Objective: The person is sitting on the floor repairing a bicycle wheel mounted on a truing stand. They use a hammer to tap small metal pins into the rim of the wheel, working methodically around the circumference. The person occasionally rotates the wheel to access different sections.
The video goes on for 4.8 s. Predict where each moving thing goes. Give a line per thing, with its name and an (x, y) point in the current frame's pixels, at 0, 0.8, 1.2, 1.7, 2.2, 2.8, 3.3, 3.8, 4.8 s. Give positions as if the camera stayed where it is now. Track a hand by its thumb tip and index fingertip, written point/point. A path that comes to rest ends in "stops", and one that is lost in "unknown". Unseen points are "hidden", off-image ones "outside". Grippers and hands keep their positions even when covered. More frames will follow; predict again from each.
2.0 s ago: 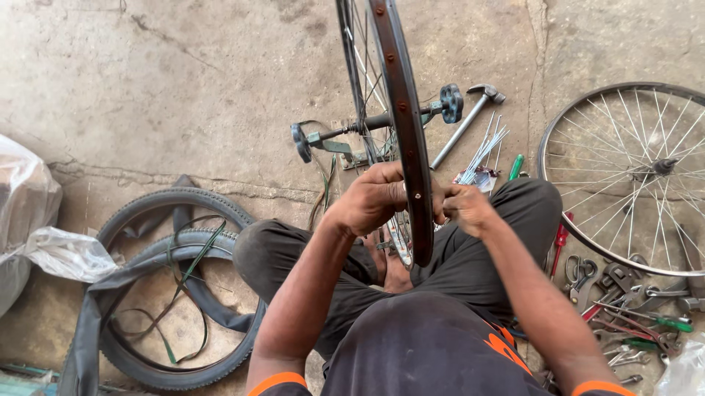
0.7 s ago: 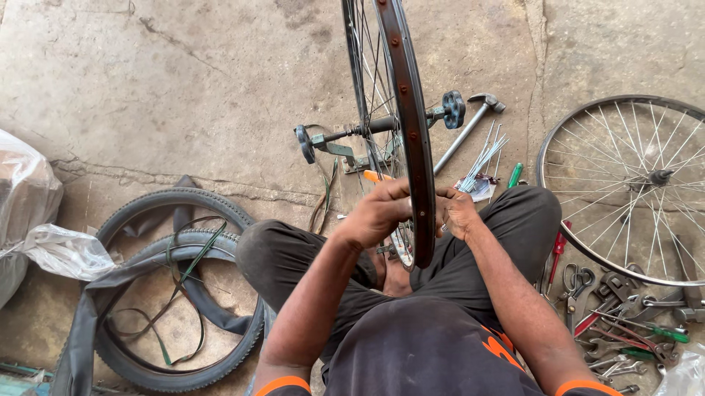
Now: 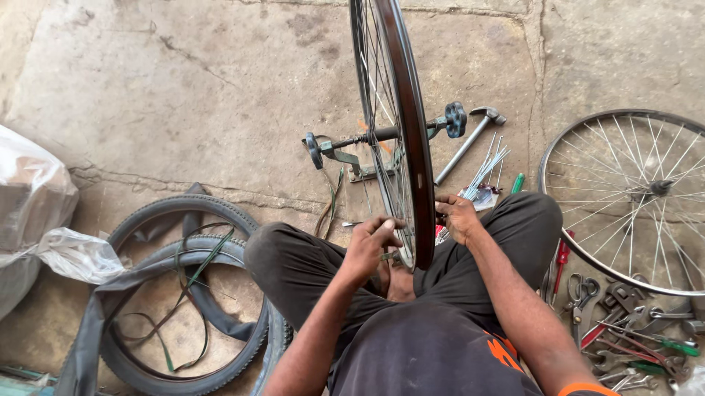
bicycle wheel with rusty rim and orange reflector: (394, 130) (394, 127) (391, 123) (389, 113) (382, 117) (375, 120) stops
small silver spoke nipple: hidden (438, 196) (447, 209) (444, 213) (448, 183) (399, 137) (401, 139) hidden hidden
left hand: (391, 223)/(399, 223) (402, 168)/(399, 146) (410, 169)/(416, 156) (409, 155)/(418, 151) (409, 148)/(414, 135) (404, 142)/(409, 131) stops
right hand: (438, 204)/(433, 200) (446, 198)/(441, 191) (462, 212)/(453, 205) (459, 216)/(450, 209) (466, 186)/(452, 177) (404, 141)/(405, 133) (402, 138)/(408, 132) (399, 136)/(404, 127) (399, 143)/(402, 133)

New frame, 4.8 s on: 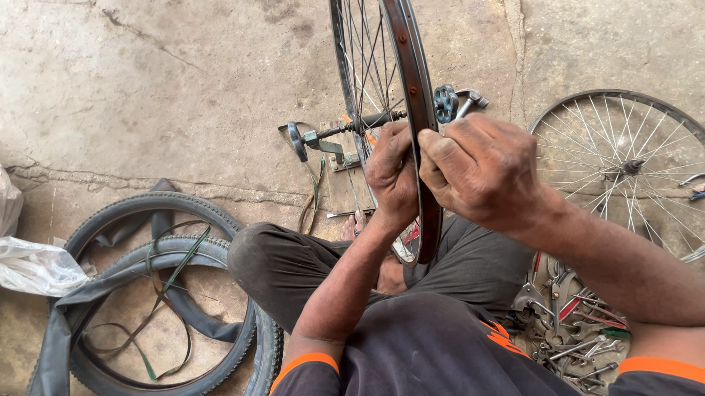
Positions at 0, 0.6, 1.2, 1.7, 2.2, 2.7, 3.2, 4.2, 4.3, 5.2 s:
left hand: (423, 141)/(428, 128) (425, 141)/(428, 125) (421, 140)/(422, 126) (418, 165)/(439, 153) (434, 175)/(443, 187) (430, 169)/(445, 170) (424, 178)/(442, 174) (432, 166)/(442, 176) (428, 174)/(448, 167) (431, 185)/(450, 181)
right hand: (419, 145)/(423, 136) (426, 140)/(437, 132) (427, 148)/(433, 144) (436, 180)/(456, 181) (448, 208)/(452, 200) (449, 190)/(454, 186) (455, 188)/(462, 187) (454, 181)/(465, 193) (453, 182)/(469, 184) (449, 209)/(458, 199)

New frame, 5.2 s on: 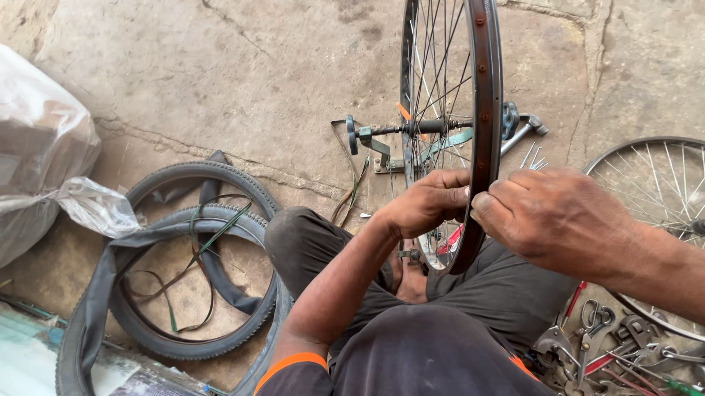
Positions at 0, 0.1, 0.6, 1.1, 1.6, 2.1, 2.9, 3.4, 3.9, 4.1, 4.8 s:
bicycle wheel with rusty rim and orange reflector: (447, 126) (447, 128) (450, 125) (442, 127) (459, 120) (466, 137) (450, 119) (446, 114) (449, 113) (450, 110) (447, 105)
small silver spoke nipple: hidden hidden hidden hidden hidden hidden (502, 187) (485, 132) (483, 92) (482, 76) (480, 24)
left hand: (471, 193)/(491, 193) (469, 196)/(492, 189) (472, 189)/(495, 187) (443, 236)/(447, 227) (486, 193)/(446, 126) (490, 128)/(459, 80) (434, 161)/(462, 153) (502, 184)/(468, 116) (487, 188)/(461, 126) (498, 162)/(476, 111) (516, 97)/(478, 41)
right hand: (486, 218)/(496, 209) (487, 223)/(492, 209) (500, 216)/(506, 205) (505, 206)/(498, 199) (486, 204)/(482, 199) (486, 207)/(481, 202) (509, 189)/(500, 179) (493, 138)/(493, 127) (466, 135)/(474, 124) (473, 110)/(487, 100) (492, 30)/(494, 26)

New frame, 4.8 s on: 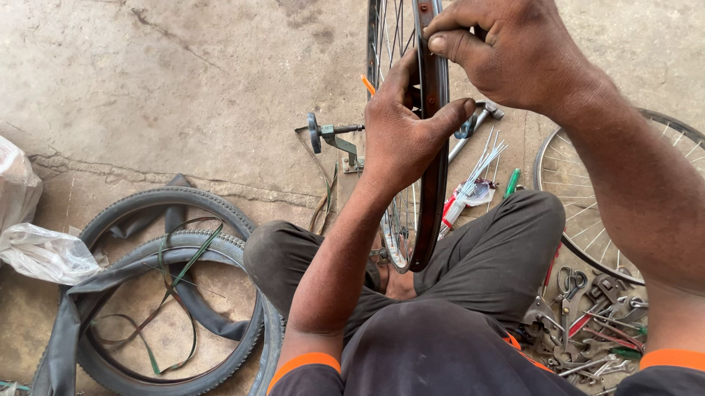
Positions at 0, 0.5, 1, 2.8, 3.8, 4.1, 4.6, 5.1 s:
bicycle wheel with rusty rim and orange reflector: (408, 121) (408, 123) (408, 122) (419, 127) (415, 125) (410, 134) (412, 133) (417, 132)
left hand: (473, 109)/(428, 56) (478, 106)/(426, 53) (478, 114)/(431, 57) (466, 130)/(425, 64) (460, 147)/(419, 84) (426, 139)/(379, 77) (421, 150)/(389, 96) (387, 155)/(395, 104)
right hand: (440, 44)/(441, 41) (427, 46)/(437, 44) (439, 56)/(439, 49) (425, 84)/(441, 66) (436, 97)/(454, 90) (439, 124)/(451, 113) (454, 127)/(455, 122) unknown

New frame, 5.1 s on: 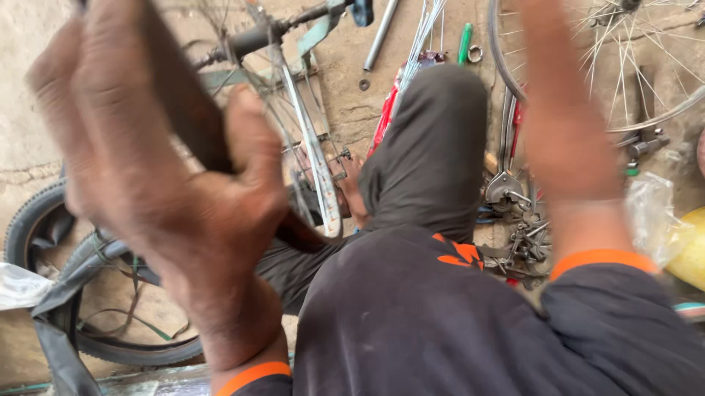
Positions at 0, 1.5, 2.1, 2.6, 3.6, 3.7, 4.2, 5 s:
bicycle wheel with rusty rim and orange reflector: (226, 77) (228, 39) (206, 49) (219, 59) (222, 61) (222, 64) (231, 73) (237, 75)
round metal spoke wrench: (475, 53) outside hidden hidden hidden hidden hidden hidden
left hand: (207, 125)/(123, 53) (240, 119)/(217, 79) (291, 106)/(224, 79) (288, 102)/(231, 76) (290, 95)/(234, 66) (293, 95)/(233, 68) (301, 95)/(241, 74) (302, 103)/(253, 88)

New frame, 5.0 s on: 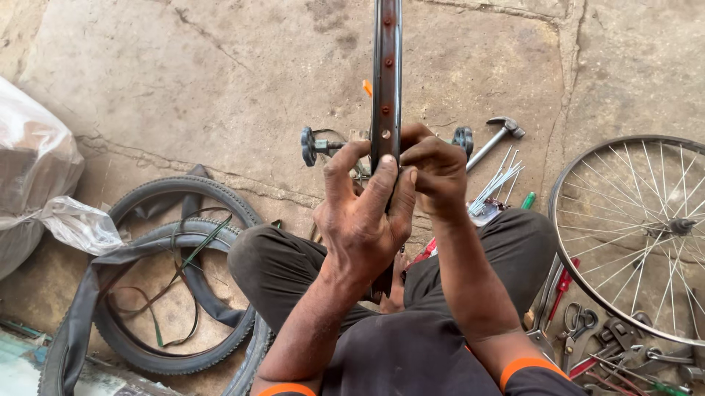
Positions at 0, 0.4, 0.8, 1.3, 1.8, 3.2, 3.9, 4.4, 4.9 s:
bicycle wheel with rusty rim and orange reflector: (386, 143) (383, 143) (379, 145) (384, 147) (380, 148) (388, 148) (390, 155) stops
left hand: (412, 171)/(391, 153) (407, 172)/(386, 154) (405, 178)/(385, 156) (412, 180)/(390, 160) (408, 180)/(387, 161) (418, 181)/(397, 161) (385, 171)/(370, 132) (392, 164)/(386, 124) (388, 166)/(380, 126)
right hand: (396, 169)/(393, 147) (392, 169)/(386, 151) (380, 168)/(381, 155) (380, 168)/(382, 150) (375, 170)/(373, 160) (386, 167)/(388, 145) (395, 188)/(396, 162) (391, 181)/(394, 153) (375, 164)/(374, 149)

